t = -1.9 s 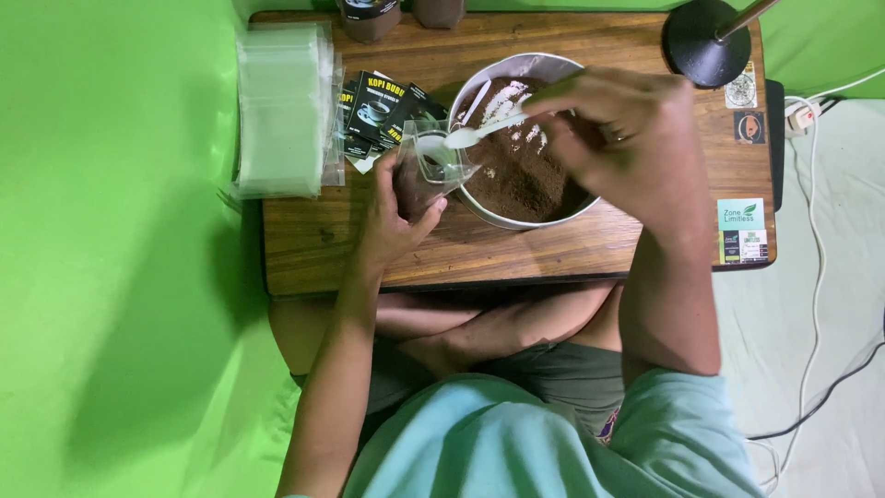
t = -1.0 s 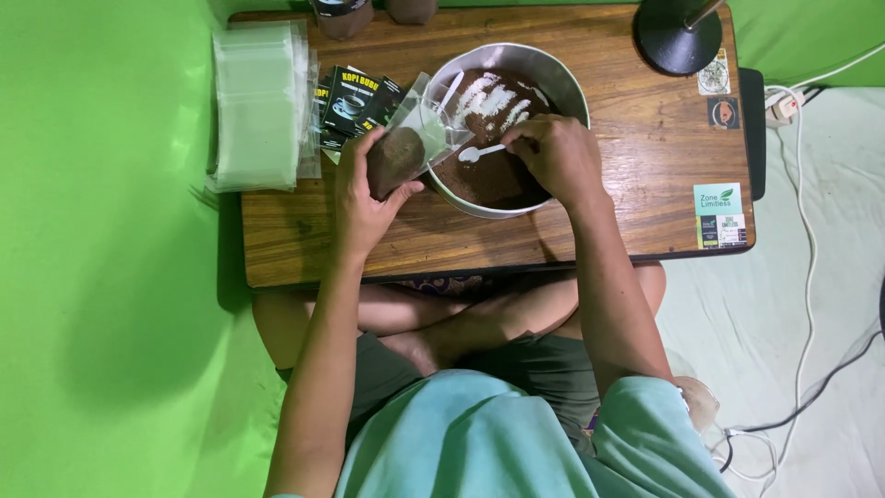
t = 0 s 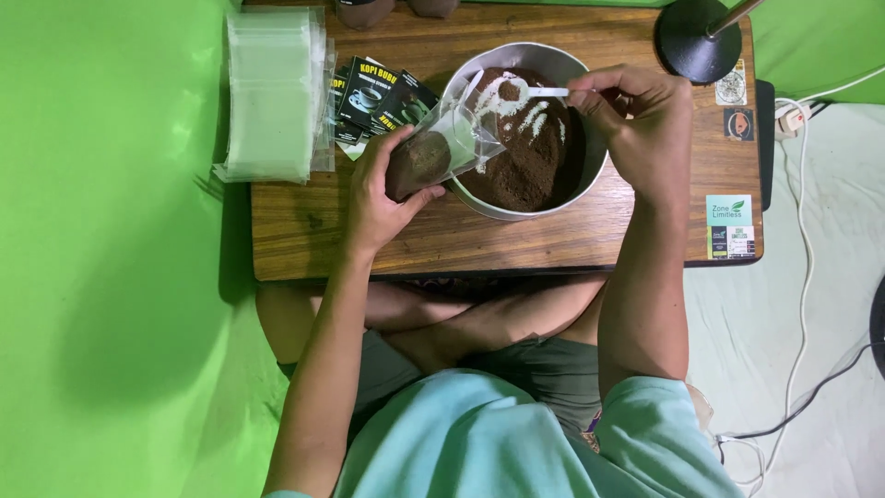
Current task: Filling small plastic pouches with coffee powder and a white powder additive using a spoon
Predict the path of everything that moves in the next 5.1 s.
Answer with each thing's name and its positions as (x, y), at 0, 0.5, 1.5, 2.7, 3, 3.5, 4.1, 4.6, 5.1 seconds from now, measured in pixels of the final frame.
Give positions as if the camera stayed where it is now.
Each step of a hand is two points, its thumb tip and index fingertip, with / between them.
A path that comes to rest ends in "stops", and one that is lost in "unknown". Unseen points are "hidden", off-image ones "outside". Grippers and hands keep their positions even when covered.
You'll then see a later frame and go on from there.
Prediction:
white plastic spoon: (534, 91) (533, 100) (526, 106) (506, 146) (548, 101) (500, 126) (493, 168) (557, 97) (496, 127)
right hand: (572, 95)/(573, 84) (566, 106)/(555, 100) (564, 106)/(559, 98) (543, 145)/(531, 143) (581, 109)/(580, 101) (545, 123)/(539, 120) (527, 165)/(512, 163) (590, 105)/(588, 96) (548, 123)/(535, 118)

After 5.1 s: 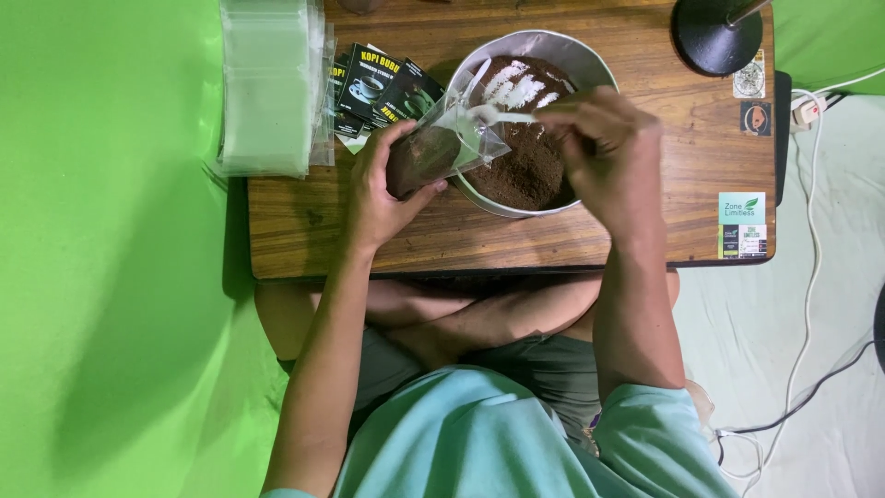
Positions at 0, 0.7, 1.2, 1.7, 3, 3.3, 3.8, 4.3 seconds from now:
white plastic spoon: (505, 118) (517, 141) (532, 109) (514, 109) (530, 96) (548, 84) (512, 148) (529, 107)
right hand: (561, 114)/(547, 108) (558, 144)/(545, 139) (575, 111)/(571, 103) (583, 110)/(558, 100) (569, 103)/(563, 99) (592, 87)/(580, 85) (549, 150)/(532, 143) (573, 109)/(568, 101)

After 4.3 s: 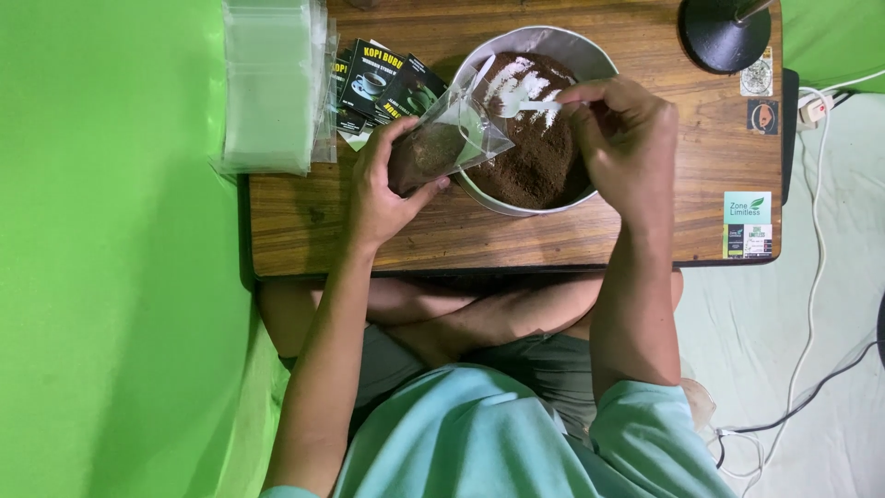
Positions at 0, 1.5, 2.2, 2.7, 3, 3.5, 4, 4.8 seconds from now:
white plastic spoon: (530, 105) (528, 106) (510, 135) (555, 109) (535, 104) (549, 90) (499, 149) (538, 111)
right hand: (574, 107)/(569, 99) (575, 102)/(567, 97) (545, 132)/(532, 128) (595, 113)/(586, 101) (577, 108)/(569, 101) (591, 94)/(582, 86) (530, 150)/(515, 146) (577, 113)/(568, 109)

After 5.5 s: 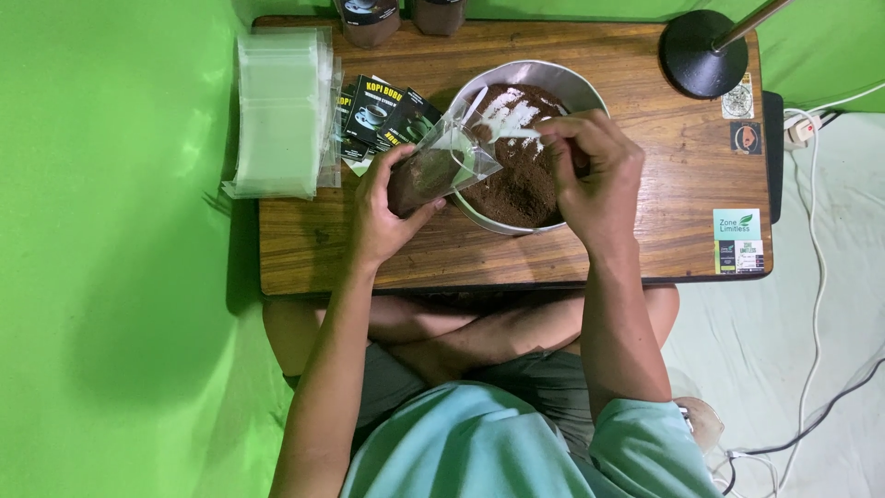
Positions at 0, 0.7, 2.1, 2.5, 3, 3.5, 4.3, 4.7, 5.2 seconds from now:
white plastic spoon: (512, 133) (512, 138) (540, 112) (509, 183) (544, 118) (498, 142) (521, 154) (543, 117) (506, 125)
right hand: (557, 135)/(536, 131) (552, 142)/(536, 138) (577, 122)/(563, 118) (544, 175)/(529, 174) (578, 120)/(575, 113) (554, 131)/(536, 131) (558, 154)/(542, 147) (576, 126)/(570, 115) (566, 126)/(544, 123)

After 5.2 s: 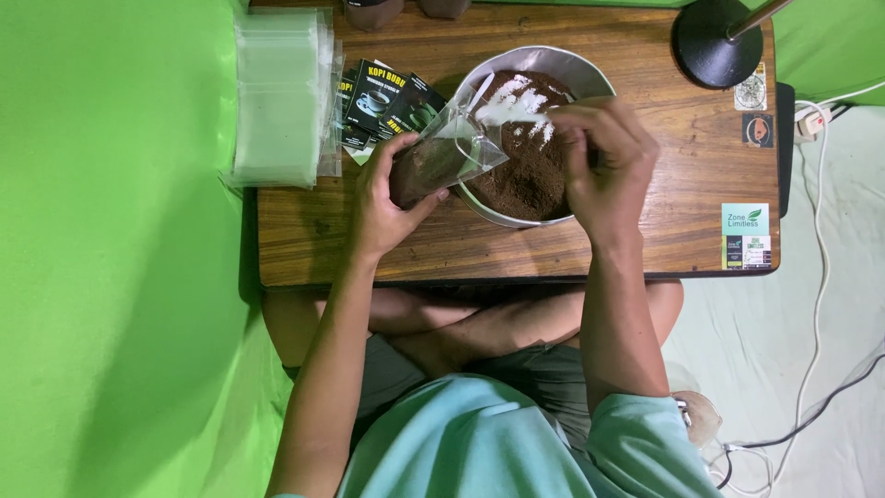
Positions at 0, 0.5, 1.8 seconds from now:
clear plastic pouch of coffee powder: (441, 155) (412, 168) (412, 181)
white plastic spoon: (514, 116) (518, 151) (414, 185)
left hand: (450, 190)/(419, 137) (447, 194)/(415, 147) (437, 205)/(403, 160)
right hand: (576, 118)/(554, 114) (557, 157)/(542, 154) (426, 156)/(414, 158)

